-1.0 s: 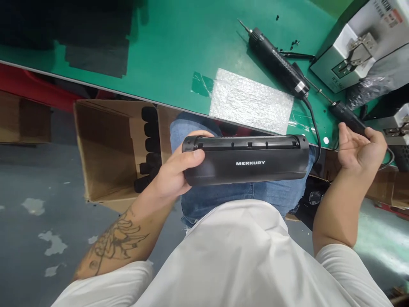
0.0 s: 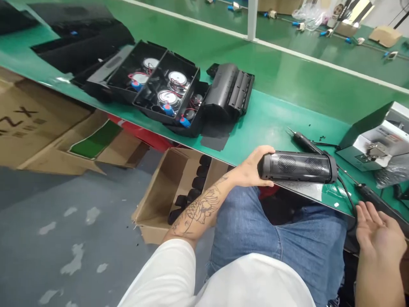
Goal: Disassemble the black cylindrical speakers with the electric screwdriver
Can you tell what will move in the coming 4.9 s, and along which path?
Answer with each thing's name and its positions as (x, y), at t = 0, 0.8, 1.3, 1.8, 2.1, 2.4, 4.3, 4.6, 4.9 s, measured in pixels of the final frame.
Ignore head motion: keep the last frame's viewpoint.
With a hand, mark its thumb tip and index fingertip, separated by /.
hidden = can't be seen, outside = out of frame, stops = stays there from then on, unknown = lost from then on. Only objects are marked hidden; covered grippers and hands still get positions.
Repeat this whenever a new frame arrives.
black cylindrical speaker: (298, 167) (289, 166) stops
black perforated curved panel: (244, 92) (244, 92) (248, 89) (250, 93) (258, 93) (283, 92) (219, 199) (224, 204) (241, 217)
black mesh sheet: (215, 138) (209, 138) (217, 129) (224, 125) (222, 126) (216, 135) (259, 220) (265, 214) (244, 209)
black perforated curved panel: (238, 90) (238, 90) (238, 90) (248, 98) (254, 104) (269, 113) stops
left hand: (275, 191)/(276, 153) (236, 127)/(234, 124) (226, 139)/(230, 143) (222, 122)/(225, 127) (215, 110)/(218, 115) (202, 116)/(211, 123) (212, 199)/(213, 202) (220, 208)/(218, 206) (232, 208)/(237, 215)

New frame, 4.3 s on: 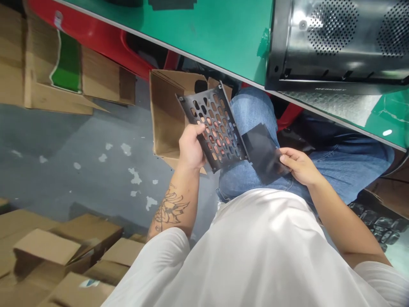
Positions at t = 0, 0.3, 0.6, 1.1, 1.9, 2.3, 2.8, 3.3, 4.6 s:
black perforated curved panel: (213, 126) (219, 130) (240, 146) (246, 143) (247, 143) (233, 141) (245, 140) (269, 158) (277, 158)
black mesh sheet: (265, 153) (274, 145) (245, 138) (249, 142) (251, 148) (243, 143) (253, 141) (273, 155) (279, 153)
left hand: (202, 124)/(207, 129) (214, 134)/(213, 133) (227, 134)/(238, 145) (242, 141)/(249, 140) (238, 138)/(249, 140) (209, 138)/(241, 134) (253, 145)/(248, 138) (268, 168)/(271, 147) (275, 165)/(282, 150)
right hand: (278, 157)/(270, 155) (288, 155)/(280, 146) (243, 167)/(236, 153) (247, 180)/(247, 161) (265, 183)/(264, 179) (256, 142)/(251, 144) (282, 175)/(286, 155) (275, 155)/(268, 142) (274, 167)/(275, 157)

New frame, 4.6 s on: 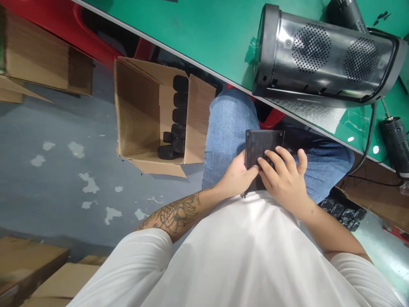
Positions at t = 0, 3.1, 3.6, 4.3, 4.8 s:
black cylindrical speaker: (329, 56) (317, 122) (304, 194) (258, 148) (237, 140)
black perforated curved panel: (263, 160) (222, 142) (231, 143) (227, 140) (231, 143)
black mesh sheet: (265, 155) (223, 143) (231, 144) (229, 142) hidden
left hand: (261, 167)/(267, 152) (205, 126)/(231, 134) (215, 127)/(245, 132) (211, 129)/(244, 126) (218, 128)/(242, 115)
right hand: (260, 168)/(261, 159) (328, 136)/(313, 131) (321, 188)/(277, 183) (255, 169)/(285, 108) (236, 162)/(253, 102)

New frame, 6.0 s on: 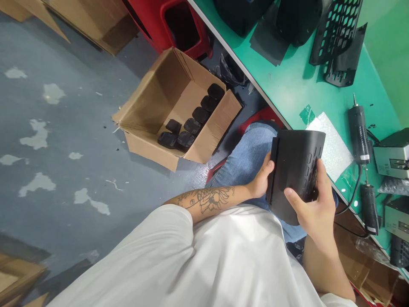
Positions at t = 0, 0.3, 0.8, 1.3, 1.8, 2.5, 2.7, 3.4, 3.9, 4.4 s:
black cylindrical speaker: (297, 175) (299, 172) (295, 169) (294, 169) (293, 168) (303, 174) (304, 175) (295, 187) (290, 188) (292, 196)
black perforated curved panel: (273, 171) (275, 168) (271, 170) (269, 176) (273, 173) (279, 168) (280, 169) (278, 176) (274, 188) (277, 202)
left hand: (272, 159)/(284, 151) (272, 158)/(283, 149) (271, 156)/(282, 148) (271, 157)/(284, 150) (270, 159)/(284, 150) (273, 209)/(296, 158) (272, 204)/(296, 161) (271, 218)/(286, 160) (271, 220)/(272, 163) (265, 224)/(271, 177)
right hand: (286, 188)/(315, 159) (287, 188)/(319, 158) (282, 185)/(315, 156) (280, 190)/(317, 159) (279, 189)/(315, 161) (298, 193)/(330, 166) (294, 194)/(329, 166) (283, 207)/(315, 181) (298, 206)/(300, 180) (301, 209)/(301, 182)

